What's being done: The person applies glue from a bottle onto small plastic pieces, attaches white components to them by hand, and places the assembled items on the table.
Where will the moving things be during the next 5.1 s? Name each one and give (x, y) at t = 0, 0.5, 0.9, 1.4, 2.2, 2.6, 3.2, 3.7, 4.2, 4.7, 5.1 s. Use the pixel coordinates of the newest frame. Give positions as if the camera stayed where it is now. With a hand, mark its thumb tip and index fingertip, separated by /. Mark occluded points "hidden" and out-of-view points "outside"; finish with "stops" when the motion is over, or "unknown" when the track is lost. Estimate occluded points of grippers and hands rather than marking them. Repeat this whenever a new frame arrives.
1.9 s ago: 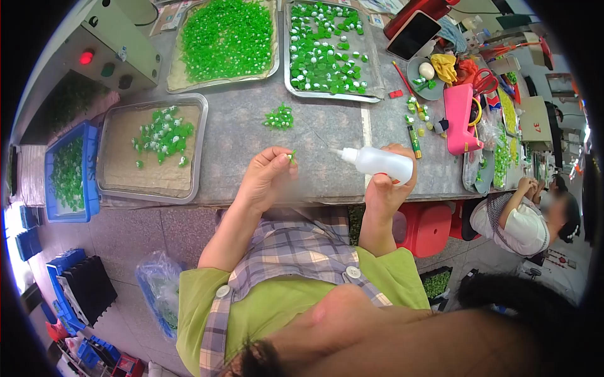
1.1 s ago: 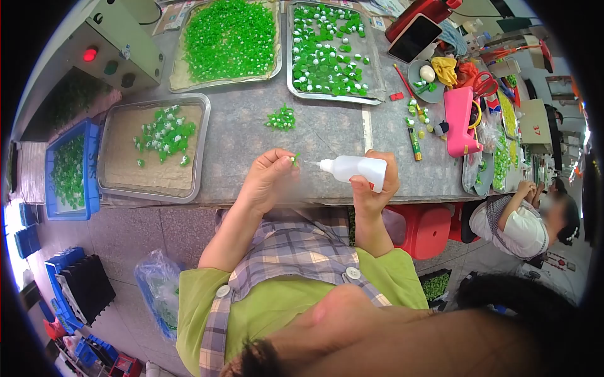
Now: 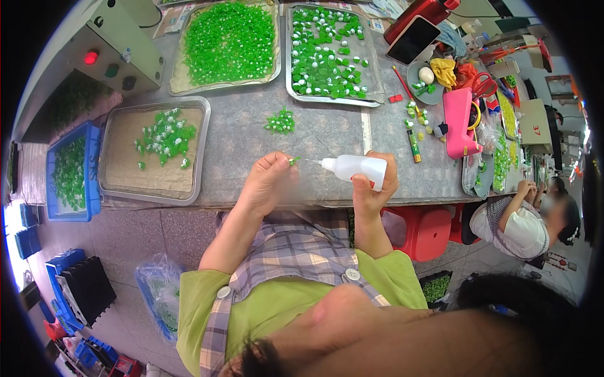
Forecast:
translucent white glue bottle: (359, 170) (364, 175) (360, 176) (371, 173) (396, 127) stops
small green plastic piece: (293, 161) (292, 162) (292, 163) (291, 161) (277, 146) (272, 151) (298, 160) (299, 165) (301, 169) stops
white and green plastic component: hidden hidden hidden hidden hidden (336, 95) (307, 161) (307, 165) (309, 169) (313, 172) (315, 170)
left hand: (284, 156)/(286, 166) (284, 161)/(286, 157) (284, 161)/(286, 156) (283, 159)/(285, 157) (270, 144)/(272, 141) (266, 150)/(268, 144) (290, 161)/(292, 156) (292, 166)/(293, 162) (296, 170)/(294, 167) (297, 175)/(300, 170) (298, 172)/(300, 170)
right hand: (352, 176)/(369, 161) (366, 184)/(371, 167) (363, 185)/(368, 169) (377, 181)/(376, 166) (373, 115)/(379, 107) (338, 102)/(338, 94) (313, 166)/(310, 154) (313, 167)/(310, 157) (316, 171)/(312, 162) (321, 173)/(316, 164) (323, 171)/(318, 163)

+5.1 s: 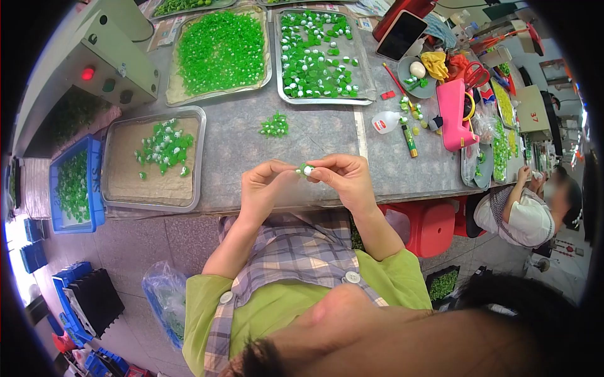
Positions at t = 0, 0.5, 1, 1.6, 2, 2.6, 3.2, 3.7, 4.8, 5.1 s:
small green plastic piece: (299, 171) (297, 169) (302, 172) (306, 173) (307, 175) (310, 177) (309, 175) (310, 176) (311, 177) (305, 174)
left hand: (292, 173)/(294, 171) (290, 170)/(292, 170) (294, 175)/(297, 170) (301, 176)/(299, 173) (299, 177)/(301, 173) (306, 181)/(303, 175) (302, 180)/(303, 171) (302, 181)/(306, 171) (306, 182)/(306, 173) (300, 180)/(299, 172)

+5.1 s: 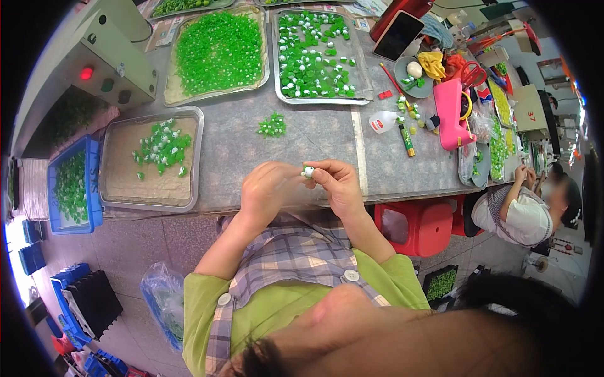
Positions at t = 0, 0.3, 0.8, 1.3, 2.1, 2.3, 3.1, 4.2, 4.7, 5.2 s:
translucent white glue bottle: (383, 122) (383, 122) (383, 122) (383, 122) (390, 122) (379, 134) (344, 159) (345, 174) (351, 172) (349, 169)
small green plastic piece: (303, 173) (302, 173) (305, 175) (220, 151) hidden hidden hidden hidden hidden hidden
white and green plastic component: (309, 172) (309, 171) (311, 172) (225, 149) hidden hidden hidden hidden hidden hidden
small green plastic piece: hidden hidden hidden hidden (261, 129) (258, 139) (280, 162) stops
left hand: (297, 179)/(297, 171) (295, 178)/(298, 167) (296, 179)/(299, 171) (218, 159)/(215, 154) (257, 133)/(253, 130) (253, 139)/(251, 139) (273, 162)/(278, 156) (273, 161)/(278, 162) stops
right hand: (315, 172)/(308, 165) (315, 172)/(309, 164) (315, 173)/(310, 167) (359, 139)/(352, 133) (379, 122)/(386, 117) (379, 134)/(382, 124) (344, 172)/(348, 146) (336, 181)/(354, 164) (342, 179)/(358, 164) (342, 174)/(358, 162)

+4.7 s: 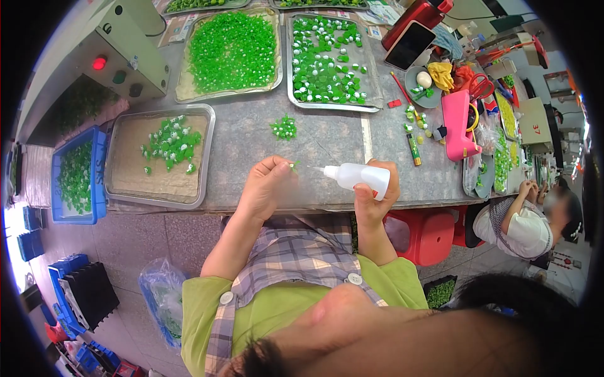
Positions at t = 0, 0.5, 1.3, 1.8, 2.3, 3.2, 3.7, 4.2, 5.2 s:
translucent white glue bottle: (361, 178) (360, 175) (356, 176) (362, 181) (358, 182) (394, 127) hidden hidden (391, 132)
small green plastic piece: (293, 166) (293, 165) (291, 166) (293, 166) (292, 167) (284, 158) (292, 157) (278, 161) (303, 165)
white and green plastic component: hidden hidden hidden hidden hidden hidden hidden (350, 96) (315, 165)
left hand: (284, 162)/(289, 166) (283, 161)/(287, 168) (278, 158)/(285, 170) (285, 166)/(288, 162) (284, 166)/(287, 162) (277, 157)/(283, 157) (283, 155)/(288, 156) (271, 159)/(275, 159) (295, 165)/(298, 161)
right hand: (353, 185)/(368, 170) (353, 179)/(368, 169) (351, 181)/(365, 169) (362, 187)/(370, 173) (355, 187)/(364, 175) (388, 130)/(398, 118) (379, 108)/(377, 104) (354, 101)/(354, 92) (319, 169)/(317, 159)

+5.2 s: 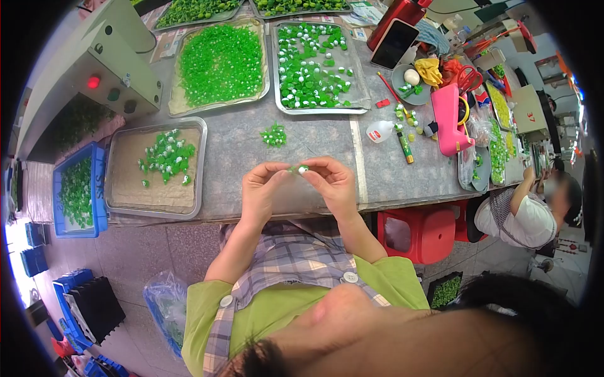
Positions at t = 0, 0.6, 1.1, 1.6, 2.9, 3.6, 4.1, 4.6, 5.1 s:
translucent white glue bottle: (379, 131) (379, 131) (379, 131) (379, 131) (379, 131) (379, 131) (338, 150) (201, 265) (211, 260)
green and yellow lighter: (405, 147) (405, 147) (405, 147) (405, 147) (405, 147) (407, 146) (421, 146) (201, 253) (199, 259)
left hand: (284, 171)/(287, 167) (286, 175)/(286, 171) (292, 181)/(288, 178) (291, 182)/(290, 178) (290, 183)/(293, 175) (348, 148)/(345, 136) (353, 166)/(344, 146) (207, 266)/(200, 263) (217, 261)/(210, 260)
right hand: (307, 173)/(305, 164) (303, 177)/(302, 168) (307, 181)/(303, 173) (308, 183)/(303, 171) (310, 178)/(304, 170) (401, 142)/(411, 143) (414, 142)/(420, 137) (195, 263)/(207, 251) (194, 264)/(205, 255)

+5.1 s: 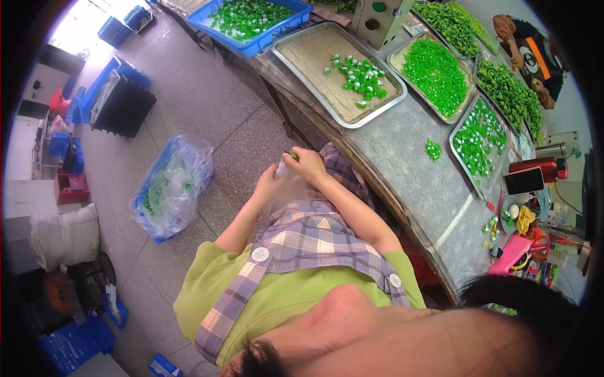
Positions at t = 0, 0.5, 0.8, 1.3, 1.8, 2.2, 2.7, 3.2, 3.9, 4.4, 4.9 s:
translucent white glue bottle: (281, 171) (281, 171) (281, 172) (281, 172) (283, 172) (283, 171) (283, 171) (276, 169) (262, 129) (445, 172) (457, 204)
green and yellow lighter: (293, 156) (294, 157) (293, 158) (294, 159) (296, 159) (296, 160) (296, 159) (302, 154) (455, 189) (474, 252) (474, 252)
left hand: (288, 176)/(281, 170) (289, 177)/(283, 172) (290, 178)/(283, 172) (290, 178)/(283, 173) (291, 178)/(284, 173) (290, 178)/(284, 172) (291, 178)/(285, 173) (284, 176)/(280, 171) (270, 129)/(267, 120) (446, 182)/(448, 169) (454, 193)/(463, 185)
right hand: (285, 155)/(297, 160) (286, 156)/(298, 160) (286, 156)/(297, 160) (287, 157)/(297, 160) (288, 157)/(298, 160) (289, 157)/(299, 161) (290, 156)/(299, 161) (292, 156)/(302, 155) (448, 189)/(457, 186) (453, 210)/(470, 199) (454, 206)/(462, 201)

